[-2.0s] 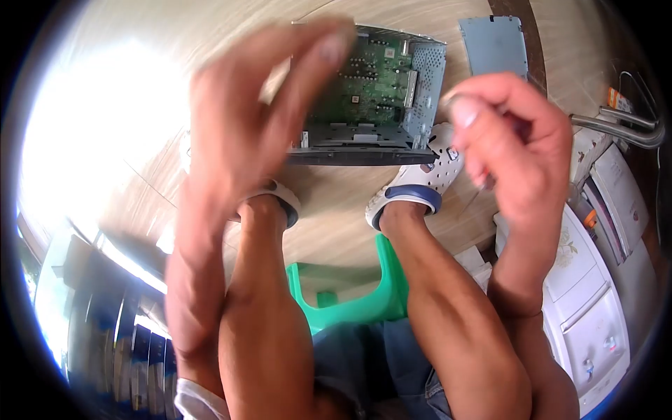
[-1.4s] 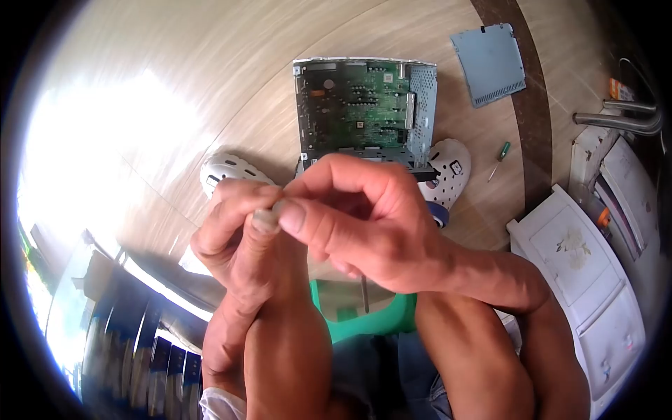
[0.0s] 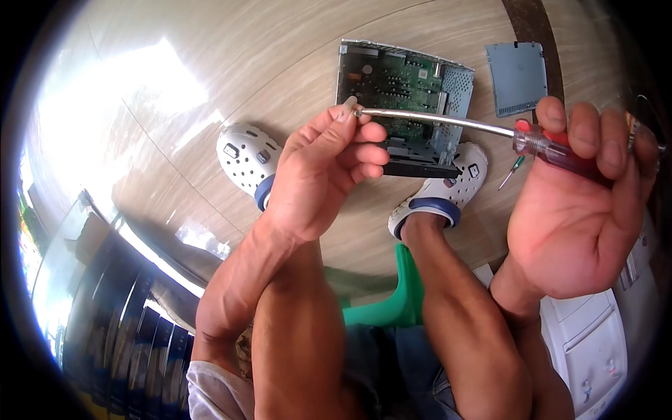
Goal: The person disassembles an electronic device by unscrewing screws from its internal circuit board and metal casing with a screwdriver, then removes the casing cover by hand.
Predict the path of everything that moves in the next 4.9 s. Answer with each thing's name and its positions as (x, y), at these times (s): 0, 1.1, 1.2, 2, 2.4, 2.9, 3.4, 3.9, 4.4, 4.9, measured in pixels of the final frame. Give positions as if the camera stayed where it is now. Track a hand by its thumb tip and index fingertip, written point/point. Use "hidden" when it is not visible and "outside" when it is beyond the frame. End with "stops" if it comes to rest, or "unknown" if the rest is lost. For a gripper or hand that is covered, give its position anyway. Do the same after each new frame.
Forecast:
red-handled screwdriver: (514, 135) (486, 121) (493, 122) (507, 141) (506, 142) (488, 155) (494, 166) (475, 166) (487, 159) (490, 155)
small silver screw: (357, 111) (342, 107) (345, 111) (356, 127) (361, 127) (356, 123) hidden hidden hidden (370, 118)
left hand: (340, 114)/(360, 118) (330, 107)/(351, 112) (331, 109)/(351, 114) (347, 121)/(358, 130) (349, 121)/(360, 132) (344, 117)/(358, 127) (359, 112)/(371, 130) (357, 105)/(367, 130) (360, 108)/(369, 126) (356, 111)/(366, 128)
right hand: (624, 179)/(646, 150) (613, 142)/(590, 62) (614, 136)/(590, 61) (640, 174)/(603, 73) (539, 126)/(477, 100) (433, 139)/(409, 129) (403, 140)/(381, 131) (393, 133)/(371, 123) (403, 126)/(380, 120) (408, 126)/(378, 117)

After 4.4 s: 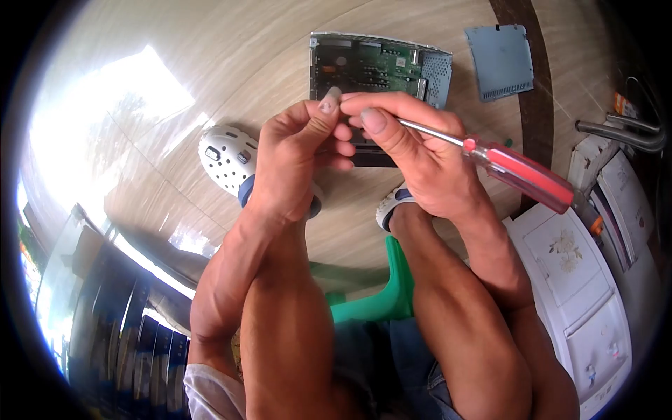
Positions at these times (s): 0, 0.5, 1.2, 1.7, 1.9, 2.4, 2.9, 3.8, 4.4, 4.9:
open metal car stereo chassis with green circuit board: (378, 86) (378, 86) (378, 86) (378, 86) (378, 86) (378, 86) (378, 86) (378, 86) (387, 103) (380, 104)
red-handled screwdriver: (463, 145) (465, 140) (456, 114) (392, 57) (383, 58) (366, 49) (354, 60) (467, 78) (441, 88) (422, 74)
small silver screw: hidden (339, 111) (335, 89) hidden hidden hidden hidden (379, 70) (375, 73) hidden
left hand: (329, 102)/(341, 120) (326, 105)/(337, 121) (337, 108)/(347, 128) (345, 150)/(343, 165) (346, 165)/(338, 177) (319, 138)/(317, 154) (318, 139)/(315, 160) (294, 97)/(293, 96) (300, 66)/(315, 69) (305, 68)/(318, 67)
right hand: (369, 117)/(348, 112) (374, 116)/(346, 110) (361, 90)/(348, 86) (329, 51)/(329, 60) (322, 54)/(327, 59) (319, 57)/(327, 53) (320, 63)/(327, 60) (395, 68)/(390, 68) (387, 79)/(385, 72) (375, 65)/(371, 61)

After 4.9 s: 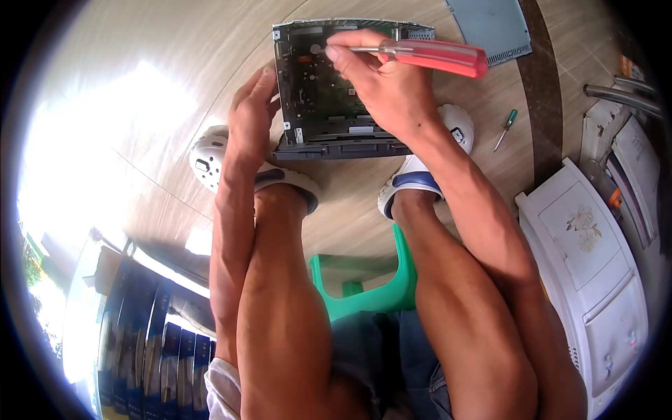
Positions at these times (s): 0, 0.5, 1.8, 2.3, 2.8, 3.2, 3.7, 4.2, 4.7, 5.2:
red-handled screwdriver: (388, 50) (354, 44) (332, 51) (333, 49) (329, 52) (327, 53) (327, 52) (328, 61) (327, 59) (321, 61)
left hand: (268, 69)/(286, 63) (276, 88)/(290, 76) (280, 95)/(292, 76) stops
right hand: (332, 52)/(330, 48) (310, 54)/(310, 43) (304, 55)/(302, 49) (308, 56)/(303, 56) (304, 54)/(302, 45) (303, 59)/(299, 48) (309, 61)/(305, 57) (307, 55)/(300, 47) stops

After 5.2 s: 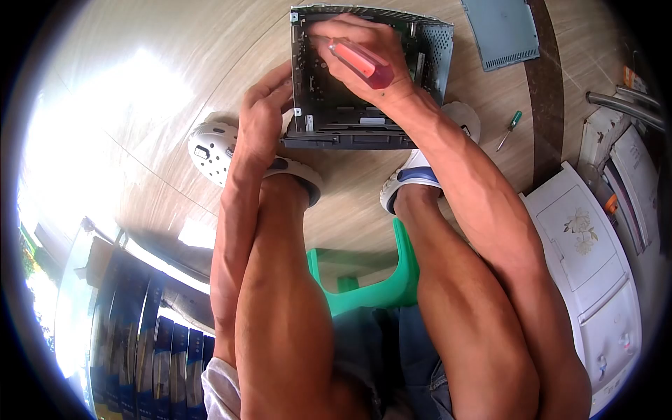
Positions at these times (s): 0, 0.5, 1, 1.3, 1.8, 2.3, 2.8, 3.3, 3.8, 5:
open metal car stereo chassis with green circuit board: (366, 83) (367, 83) (367, 83) (367, 83) (366, 81) (367, 76) (369, 76) (359, 74) (381, 92) (289, 165)
red-handled screwdriver: (336, 48) (343, 47) (335, 53) (335, 52) (382, 48) (567, 77) (454, 18) outside stops
left hand: (292, 83)/(303, 64) (291, 83)/(303, 63) (291, 83)/(302, 64) (291, 83)/(303, 65) (283, 67)/(299, 61) (297, 21)/(283, 12) (313, 35)/(291, 8) (278, 58)/(264, 21) (259, 68)/(268, 32) (291, 83)/(310, 55)
right hand: (323, 43)/(315, 32) (324, 39)/(318, 32) (323, 45)/(317, 34) (324, 46)/(316, 36) (338, 48)/(337, 37) (502, 70)/(497, 65) (451, 59)/(453, 56) (445, 56)/(459, 41) (419, 11)/(379, 21) (352, 143)/(413, 42)

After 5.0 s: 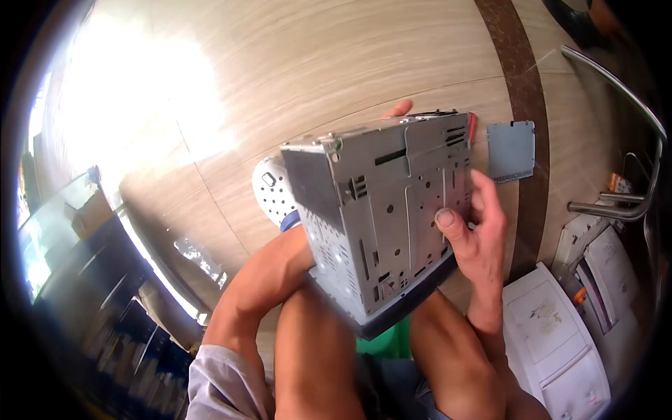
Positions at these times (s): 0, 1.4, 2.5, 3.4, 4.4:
open metal car stereo chassis with green circuit board: (380, 215) (435, 208) (431, 214) (388, 162) (376, 163)
left hand: (397, 170)/(405, 155) (394, 143)/(403, 160) (390, 178)/(393, 188) (343, 145)/(341, 148) (348, 125)/(331, 123)
right hand: (438, 212)/(463, 170) (434, 214)/(414, 190) (459, 189)/(438, 176) (449, 180)/(427, 188) (399, 218)/(387, 209)

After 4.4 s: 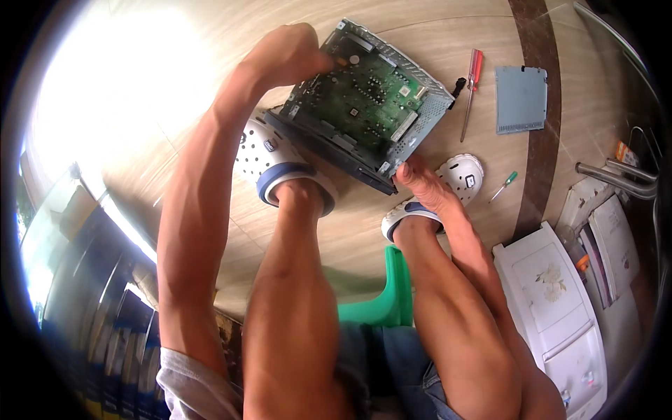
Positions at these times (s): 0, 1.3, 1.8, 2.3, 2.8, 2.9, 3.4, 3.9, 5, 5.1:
open metal car stereo chassis with green circuit board: (362, 105) (382, 107) (376, 108) stops
red-handled screwdriver: (471, 90) (471, 90) (474, 88) (474, 93) (506, 93) (513, 92) (534, 90) (534, 88) (544, 130) (548, 132)
left hand: (325, 61)/(303, 61) (327, 108)/(309, 127) (247, 114)/(256, 106) (259, 119)/(264, 92) (220, 119)/(229, 104) (217, 121)/(226, 106) (198, 126)/(205, 111) (192, 116)/(209, 131) (282, 66)/(315, 100) (289, 63)/(326, 98)
right hand: (394, 170)/(379, 158) (445, 123)/(441, 117) (472, 103)/(485, 98) (469, 103)/(474, 102) (494, 100)/(496, 98) (499, 99)/(502, 96) (518, 93)/(519, 91) (515, 93)/(516, 89) (512, 122)/(520, 97) (526, 130)/(538, 100)

